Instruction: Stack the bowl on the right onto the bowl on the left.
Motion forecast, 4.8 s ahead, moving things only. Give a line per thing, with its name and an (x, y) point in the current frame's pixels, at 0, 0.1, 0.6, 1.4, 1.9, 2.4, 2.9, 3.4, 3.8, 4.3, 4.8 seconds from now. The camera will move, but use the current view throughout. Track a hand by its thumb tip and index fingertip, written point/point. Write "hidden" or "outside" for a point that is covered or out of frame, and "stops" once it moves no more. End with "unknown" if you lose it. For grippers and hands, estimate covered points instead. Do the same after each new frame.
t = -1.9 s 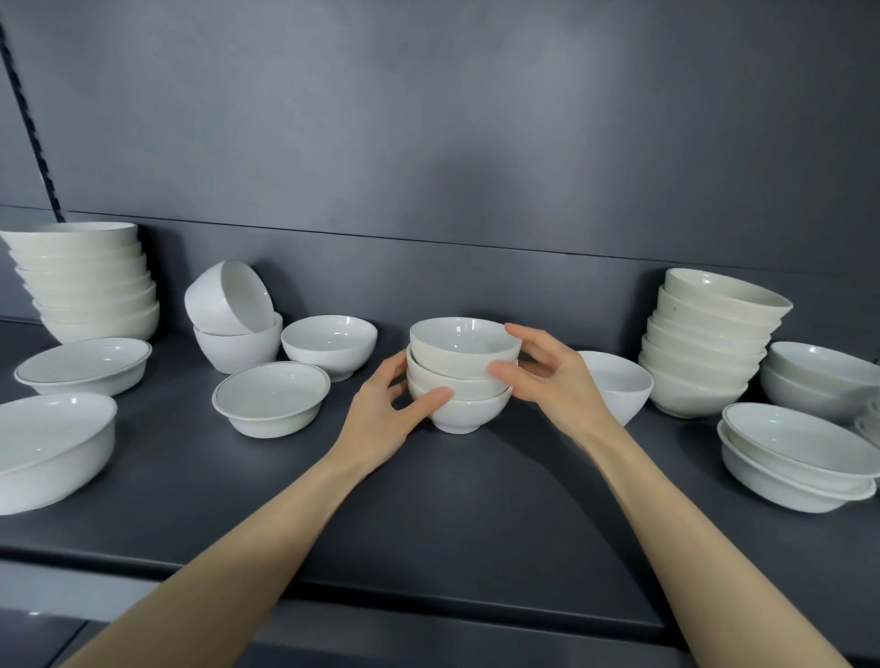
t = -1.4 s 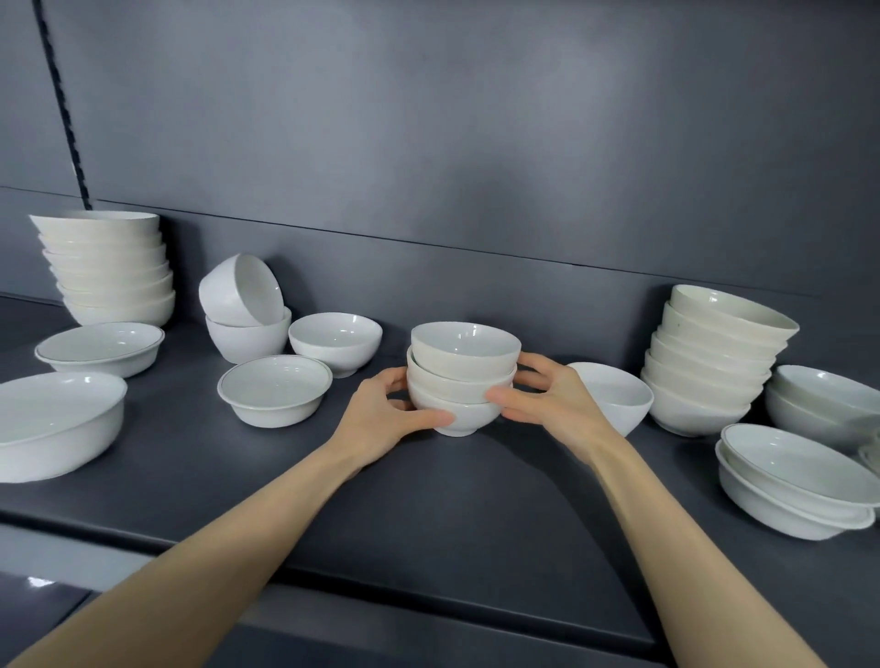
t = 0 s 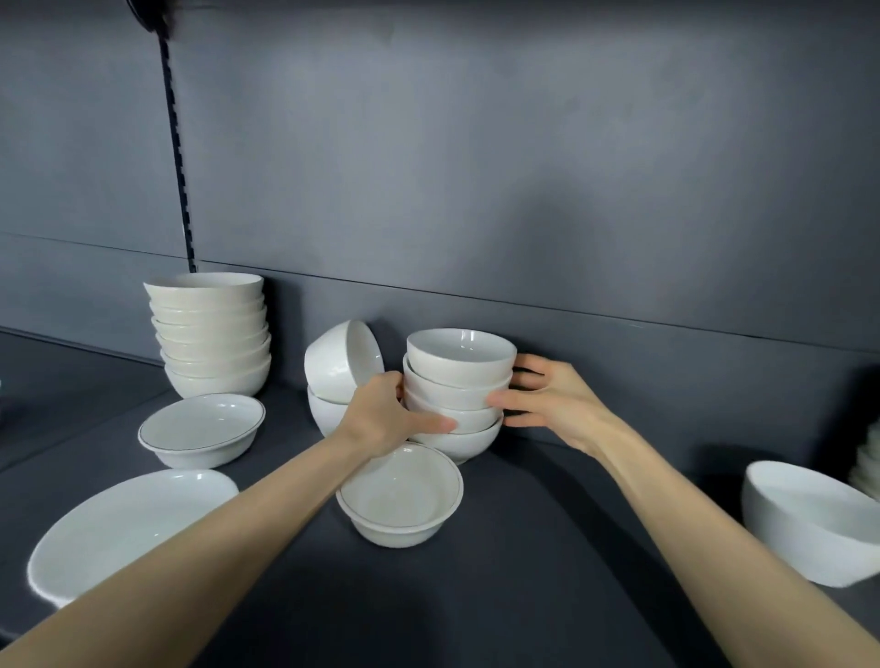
stack of three white footed bowls: (458, 380) (458, 380) (527, 402) (626, 441) (622, 440) (622, 440) (625, 443) (637, 439) stops
white footed bowl: (461, 441) (461, 441) (524, 473) (631, 525) (622, 522) (619, 519) (619, 520) (616, 505) stops
left hand: (456, 425)/(412, 405) (456, 425)/(411, 406) (520, 453)/(483, 429) (647, 513)/(595, 460) (619, 503)/(587, 436) (615, 500)/(589, 437) (643, 518)/(611, 448) (560, 458)/(534, 371) (243, 468)/(277, 312) outside outside/(50, 490)
right hand: (488, 401)/(493, 361) (488, 402)/(494, 360) (561, 433)/(565, 384) (682, 485)/(680, 426) (682, 483)/(683, 419) (679, 478)/(686, 418) (684, 482)/(687, 418) (746, 487)/(745, 393) (450, 461)/(483, 354) (156, 530)/(228, 416) (77, 591)/(208, 481)

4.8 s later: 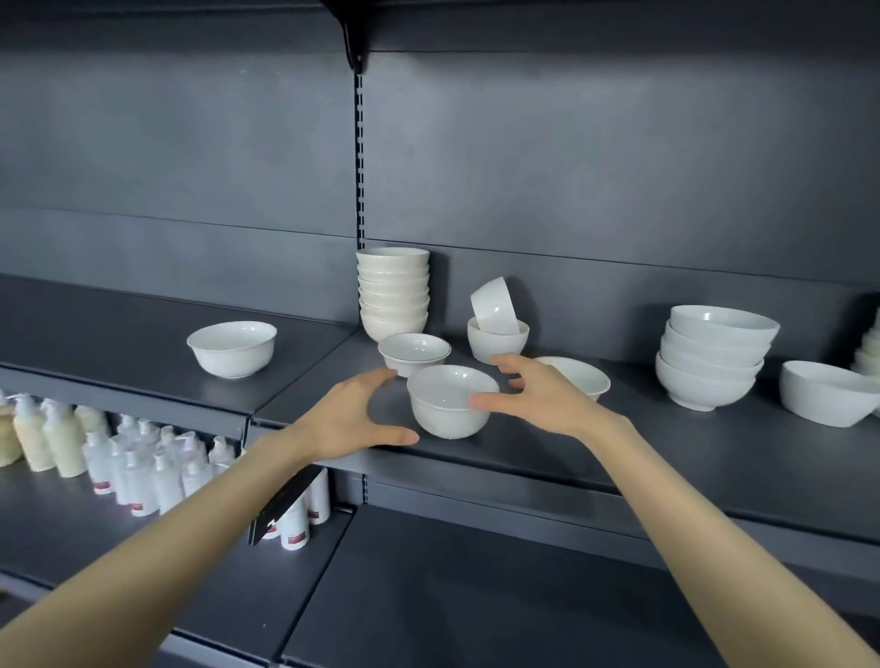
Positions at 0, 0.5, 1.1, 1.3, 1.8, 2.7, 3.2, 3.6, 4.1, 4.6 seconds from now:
white flared-rim bowl: (451, 401) (438, 389) (275, 307) (251, 301) (239, 327) (265, 324) (399, 326) (603, 379) (867, 411) outside
white flared-rim bowl: (232, 348) (232, 348) (232, 348) (232, 348) (232, 348) (228, 346) (360, 355) (578, 423) (857, 455) outside
left hand: (419, 434)/(404, 366) (409, 414)/(410, 387) (238, 331)/(230, 299) (217, 321)/(208, 292) (205, 334)/(199, 318) (227, 358)/(228, 319) (357, 365)/(360, 317) (586, 442)/(566, 371) outside/(833, 394) outside
right hand: (468, 400)/(485, 362) (446, 403)/(456, 393) (276, 315)/(287, 298) (248, 305)/(262, 288) (237, 326)/(247, 311) (237, 333)/(266, 308) (369, 335)/(407, 307) (605, 402)/(635, 363) outside outside

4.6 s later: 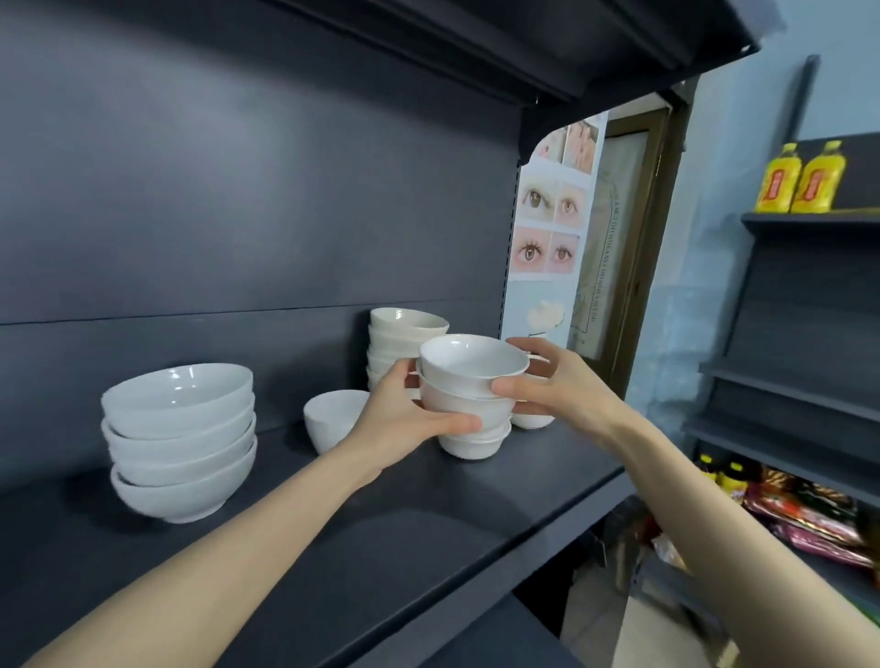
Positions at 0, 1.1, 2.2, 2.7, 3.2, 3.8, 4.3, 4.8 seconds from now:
white flared-rim bowl: (472, 365) (549, 337) (544, 346) (552, 346) (545, 347) (575, 314) (474, 324) (346, 389)
white flared-rim bowl: (467, 408) (546, 363) (542, 370) (547, 369) (539, 369) (569, 335) (467, 354) (341, 422)
stack of three white flared-rim bowls: (532, 417) (532, 417) (532, 417) (537, 400) (532, 400) (561, 374) (462, 403) (341, 473)
left hand: (479, 423)/(439, 364) (571, 366)/(524, 344) (551, 373)/(539, 348) (564, 408)/(538, 380) (582, 404)/(517, 380) (594, 385)/(555, 360) (510, 415)/(452, 387) (375, 489)/(319, 446)
right hand: (486, 390)/(497, 343) (561, 346)/(551, 326) (556, 353)/(545, 335) (567, 364)/(547, 341) (561, 374)/(538, 354) (600, 345)/(573, 326) (501, 364)/(475, 339) (364, 438)/(359, 395)

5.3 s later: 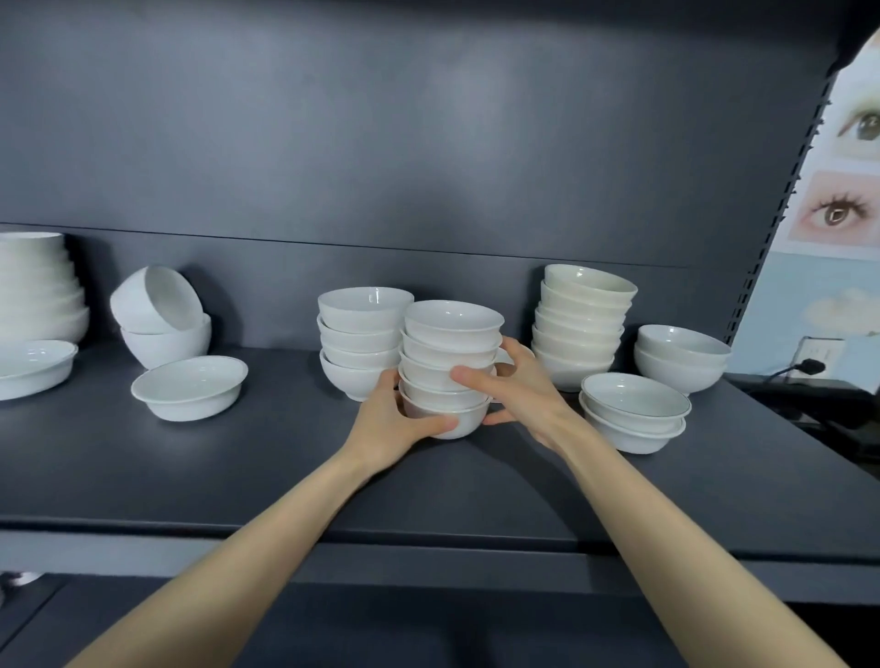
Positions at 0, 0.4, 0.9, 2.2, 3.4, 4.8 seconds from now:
stack of three white footed bowls: (363, 329) (363, 329) (363, 329) (363, 329) (334, 324) (308, 249)
white footed bowl: (355, 380) (355, 380) (355, 380) (355, 380) (330, 379) (312, 313)
left hand: (457, 422)/(422, 373) (444, 430)/(426, 385) (384, 406)/(381, 378) (306, 367)/(336, 308) (277, 364)/(316, 316) (255, 294)/(290, 263)
right hand: (451, 371)/(479, 335) (457, 378)/(483, 335) (470, 410)/(495, 375) (324, 312)/(368, 276) (285, 301)/(389, 284) (277, 219)/(323, 216)

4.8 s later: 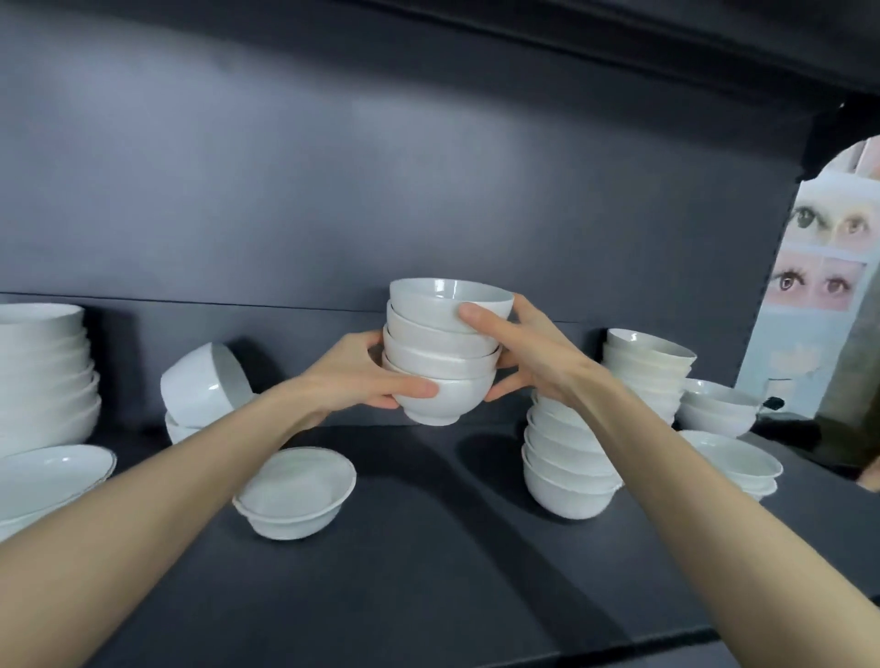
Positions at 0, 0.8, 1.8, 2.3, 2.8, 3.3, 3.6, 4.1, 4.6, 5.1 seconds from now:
stack of three white footed bowls: (444, 331) (643, 370) (841, 355) (772, 339) (741, 354) (734, 357) (734, 358) (732, 359) stops
white footed bowl: (440, 397) (658, 487) (853, 419) (775, 382) (749, 393) (744, 395) (743, 396) (739, 397) (734, 397) (731, 396)
left hand: (435, 390)/(425, 346) (704, 497)/(586, 394) (859, 413)/(804, 371) (790, 379)/(731, 347) (779, 389)/(705, 367) (770, 392)/(699, 372) (770, 392)/(694, 372) (751, 402)/(701, 374) (762, 401)/(700, 381) (761, 401)/(694, 380)
right hand: (459, 309)/(470, 299) (771, 344)/(670, 325) outside/(863, 332) (826, 325)/(784, 317) (780, 345)/(743, 333) (777, 344)/(733, 334) (784, 347)/(734, 336) (784, 345)/(737, 336) (752, 364)/(734, 347) (752, 363)/(732, 344)

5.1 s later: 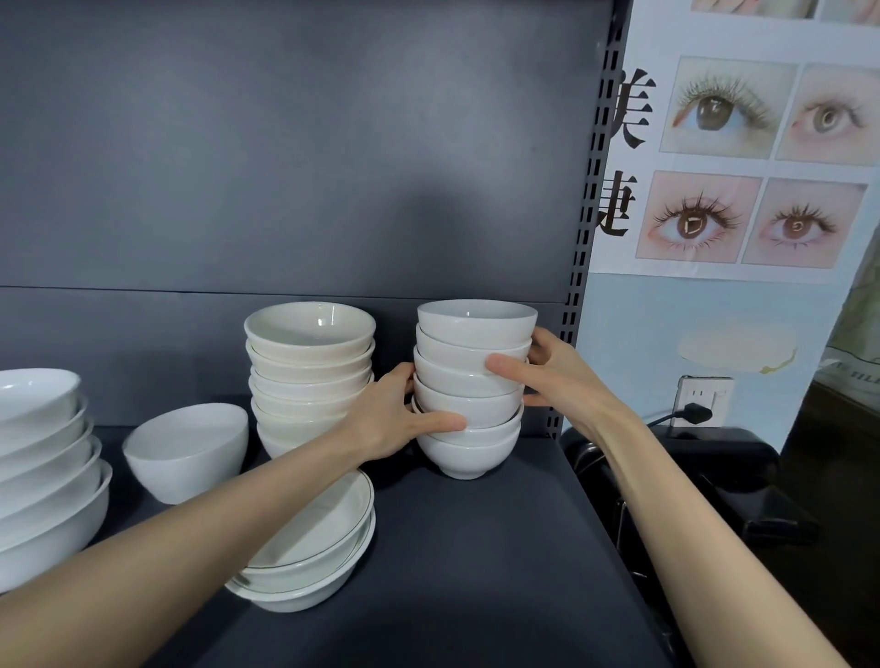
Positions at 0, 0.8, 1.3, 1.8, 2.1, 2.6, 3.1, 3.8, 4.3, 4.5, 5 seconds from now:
pair of shallow white dishes: (307, 543) (307, 543) (307, 543) (307, 543) (307, 543) (302, 532) (279, 545) outside outside outside outside
left hand: (467, 423)/(436, 381) (473, 428)/(448, 388) (414, 416)/(398, 373) (175, 532)/(203, 423) (134, 652)/(173, 507) (237, 663)/(267, 511) (232, 658)/(238, 532) outside outside outside outside
right hand: (485, 357)/(498, 326) (484, 358)/(502, 329) (508, 401)/(520, 363) (356, 501)/(396, 421) (289, 574)/(363, 472) (259, 587)/(325, 518) (264, 582)/(287, 525) outside outside outside outside

